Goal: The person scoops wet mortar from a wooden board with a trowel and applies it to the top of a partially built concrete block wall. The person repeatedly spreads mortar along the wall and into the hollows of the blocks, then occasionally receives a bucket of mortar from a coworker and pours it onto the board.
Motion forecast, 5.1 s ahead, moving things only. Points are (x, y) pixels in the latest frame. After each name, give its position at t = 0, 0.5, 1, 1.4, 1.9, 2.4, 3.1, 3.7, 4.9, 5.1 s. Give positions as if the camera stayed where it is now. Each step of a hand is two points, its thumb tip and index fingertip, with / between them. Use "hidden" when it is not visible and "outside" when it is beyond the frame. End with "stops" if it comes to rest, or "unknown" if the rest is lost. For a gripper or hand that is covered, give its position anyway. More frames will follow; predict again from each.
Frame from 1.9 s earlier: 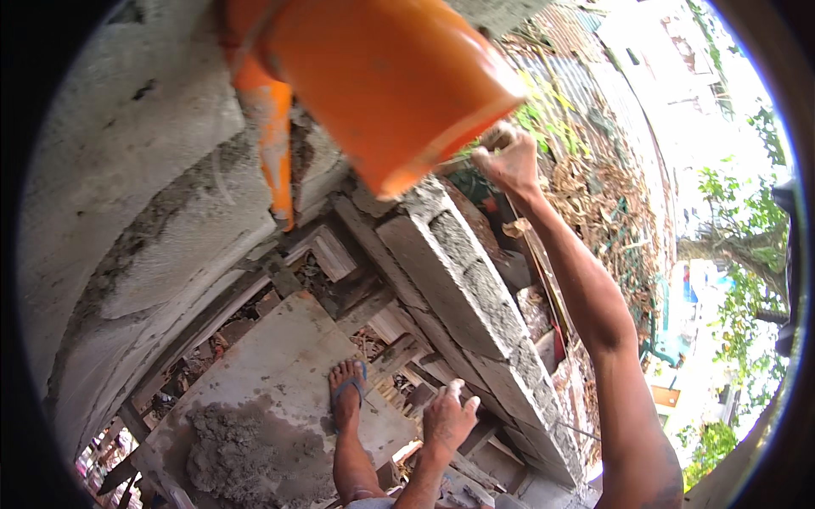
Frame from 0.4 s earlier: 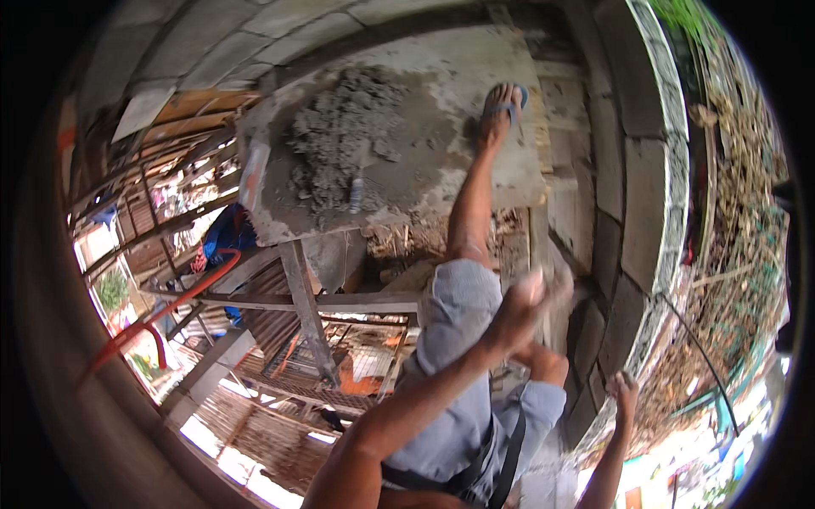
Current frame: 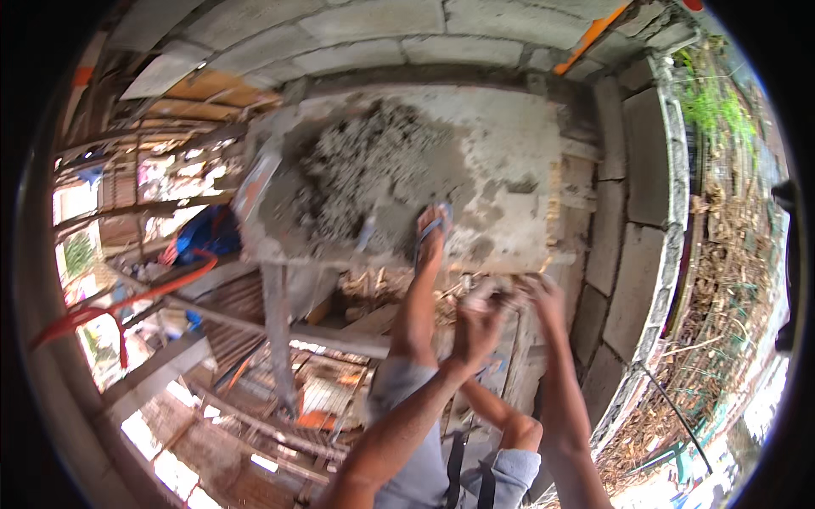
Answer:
steel masonry trowel: (372, 214) (372, 214) (454, 168) (430, 160) (443, 183) (494, 184) (398, 138) (439, 173) (496, 235) (572, 266)
left hand: (509, 295)/(507, 291) (398, 215)/(426, 209) (399, 202)/(420, 198) (401, 193)/(422, 190) (393, 186)/(415, 185) (383, 181)/(407, 180) (382, 181)/(405, 182) (396, 177)/(412, 180) (427, 222)/(430, 222) (535, 245)/(536, 246)
right hand: (527, 285)/(522, 282) (350, 238)/(348, 228) (448, 178)/(451, 173) (453, 175)/(450, 165) (441, 199)/(450, 193) (483, 216)/(482, 206) (395, 168)/(410, 170) (444, 204)/(450, 191) (504, 281)/(503, 274) (569, 308)/(571, 308)

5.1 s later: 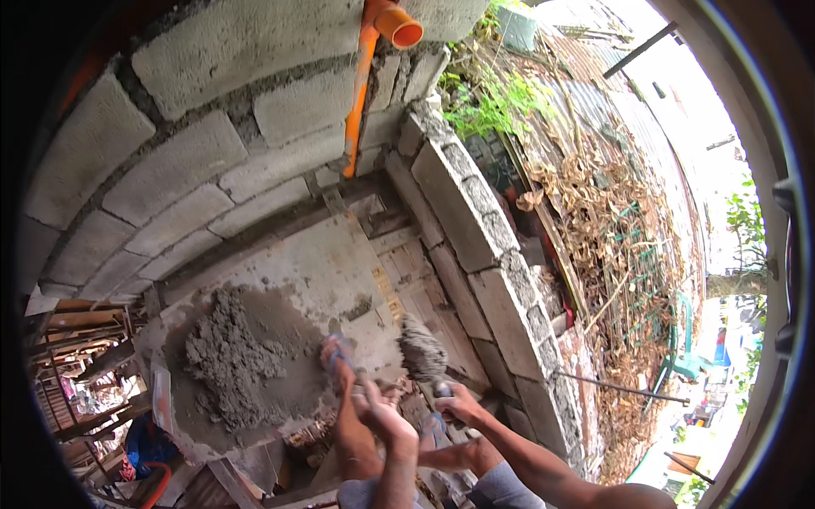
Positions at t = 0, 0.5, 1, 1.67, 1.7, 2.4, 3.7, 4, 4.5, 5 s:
steel masonry trowel: (427, 359) (455, 134) (455, 142) (462, 115) (462, 118) (454, 117) (257, 363) (252, 361) (250, 354) (256, 353)
left hand: (364, 386)/(368, 384) (412, 305)/(406, 307) (402, 299)/(397, 301) (400, 300)/(394, 302) (400, 301)/(394, 303) (403, 301)/(397, 305) (266, 411)/(268, 412) (284, 422)/(284, 424) (291, 427)/(291, 425) (277, 418)/(279, 417)
right hand: (434, 402)/(438, 400) (464, 165)/(465, 169) (456, 179)/(462, 165) (460, 149)/(463, 134) (456, 154)/(460, 140) (451, 136)/(453, 150) (280, 377)/(288, 376) (270, 373)/(279, 374) (267, 383)/(273, 373) (269, 374)/(276, 376)

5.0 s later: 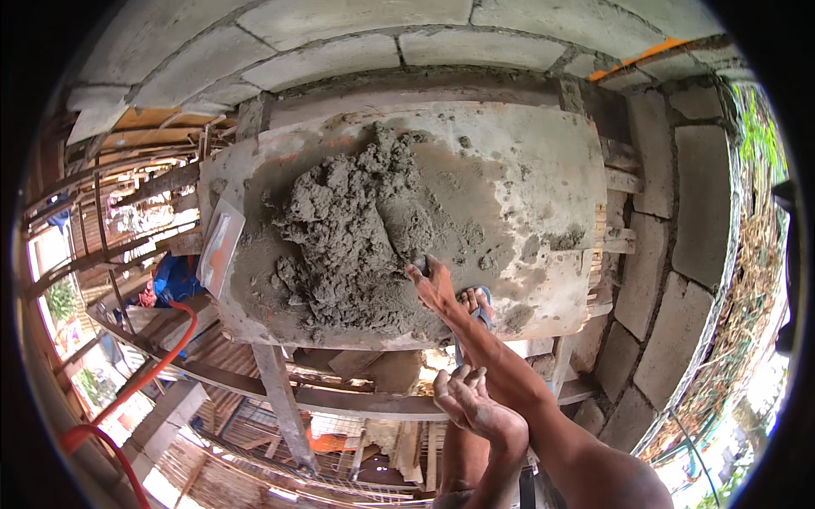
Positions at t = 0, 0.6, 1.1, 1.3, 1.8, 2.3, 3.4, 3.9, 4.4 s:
steel masonry trowel: (405, 234) (629, 280) (744, 178) (756, 206) (758, 182) (683, 252) (394, 213) (433, 215) (432, 245)
left hand: (457, 381)/(446, 369) (536, 373)/(520, 362) (609, 348)/(600, 339) (597, 344)/(585, 334) (597, 330)/(581, 320) (602, 361)/(595, 356) (451, 386)/(453, 376) (459, 390)/(461, 382) (436, 388)/(443, 377)
right hand: (415, 272)/(420, 275) (616, 335)/(616, 326) (741, 221)/(744, 213) (744, 235)/(747, 228) (753, 220)/(746, 222) (675, 301)/(673, 303) (415, 252)/(431, 266) (468, 236)/(462, 213) (455, 307)/(458, 289)

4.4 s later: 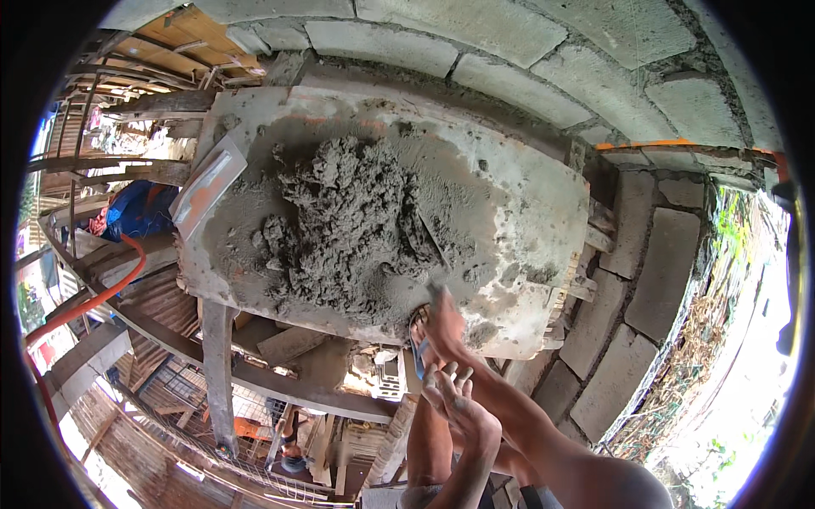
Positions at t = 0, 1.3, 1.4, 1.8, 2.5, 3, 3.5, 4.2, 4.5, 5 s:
steel masonry trowel: (430, 246) (702, 303) (697, 295) (689, 336) (699, 336) (404, 225) (403, 228) (529, 272) (453, 247) (469, 275)
left hand: (436, 373)/(434, 367) (440, 353)/(430, 343) (445, 351)/(435, 340) unknown
right hand: (438, 308)/(444, 292) (681, 336)/(681, 333) (680, 332)/(684, 327) (665, 362)/(677, 353) (680, 377)/(690, 366) (409, 265)/(413, 275) (408, 260)/(405, 274) (502, 325)/(511, 316) (438, 289)/(456, 270) (451, 312)/(458, 308)

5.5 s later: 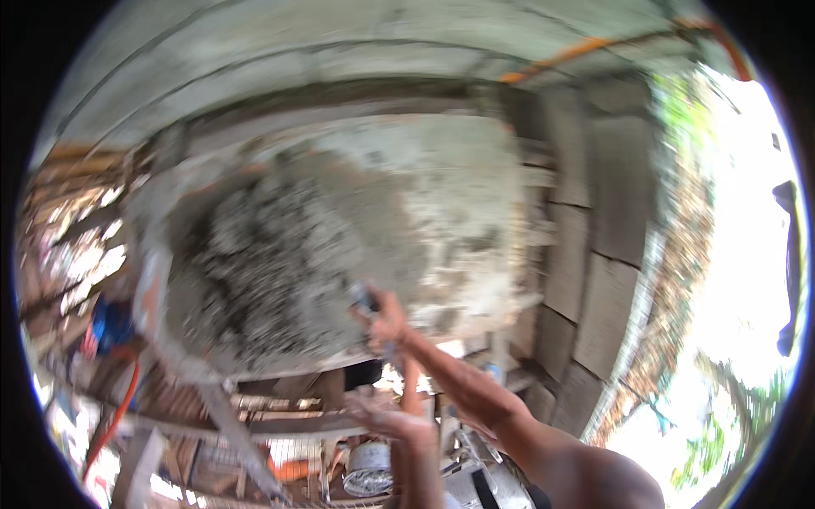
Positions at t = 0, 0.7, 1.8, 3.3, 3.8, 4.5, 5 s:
steel masonry trowel: (344, 267) (627, 239) (637, 227) hidden hidden hidden hidden
mortar-stained white bucket with wire handle: (369, 468) (369, 468) (369, 468) (369, 468) (369, 463) outside (424, 474)
left hand: (349, 394)/(349, 390) (358, 419)/(345, 408) (377, 498)/(362, 487) outside (422, 491)/(421, 479) (464, 472)/(459, 464) (382, 429)/(375, 411)
right hand: (354, 309)/(356, 300) (651, 303)/(656, 294) (683, 281)/(672, 289) (527, 352)/(526, 341) (333, 475)/(321, 469) outside outside

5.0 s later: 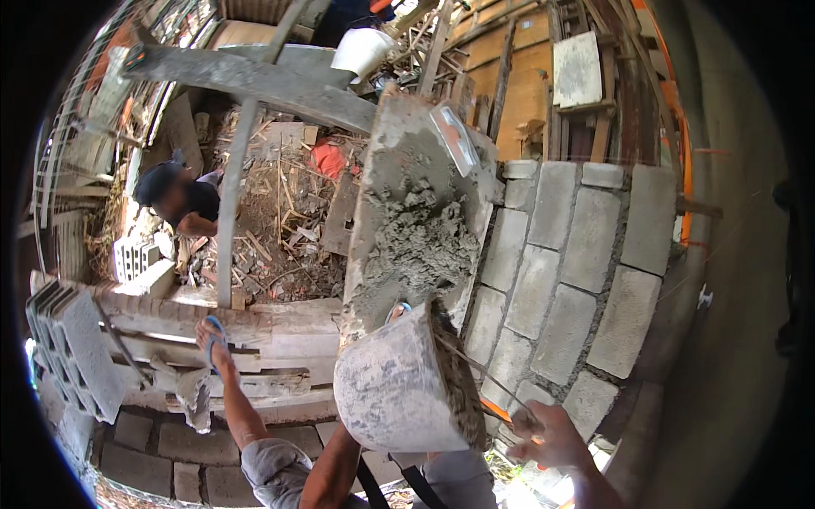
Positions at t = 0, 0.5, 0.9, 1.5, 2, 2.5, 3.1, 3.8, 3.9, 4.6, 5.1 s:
steel masonry trowel: hidden hidden hidden hidden hidden hidden hidden (371, 354) (371, 354) (411, 357) (493, 268)
mortar-stained white bucket with wire handle: (407, 382) (464, 283) (532, 281) (565, 258) (455, 193) (431, 204) (188, 238) (166, 190) (166, 190) (273, 248) (273, 248)
left hand: (357, 329)/(375, 325) (379, 305)/(389, 297) (477, 309)/(465, 301) (575, 261)/(563, 231) (442, 169)/(414, 161) (404, 192)/(376, 186) (285, 358)/(288, 349) (244, 372)/(251, 355) (243, 368)/(248, 354) (303, 364)/(295, 363) (301, 364)/(294, 364)
right hand: (506, 447)/(522, 424) (494, 274)/(492, 287) (557, 282)/(552, 292) (547, 287)/(538, 289) (481, 209)/(474, 210) (472, 208)/(471, 216) (208, 253)/(216, 248) (144, 221)/(152, 201) (155, 226)/(163, 215) (379, 377)/(388, 380) (462, 293)/(462, 298)

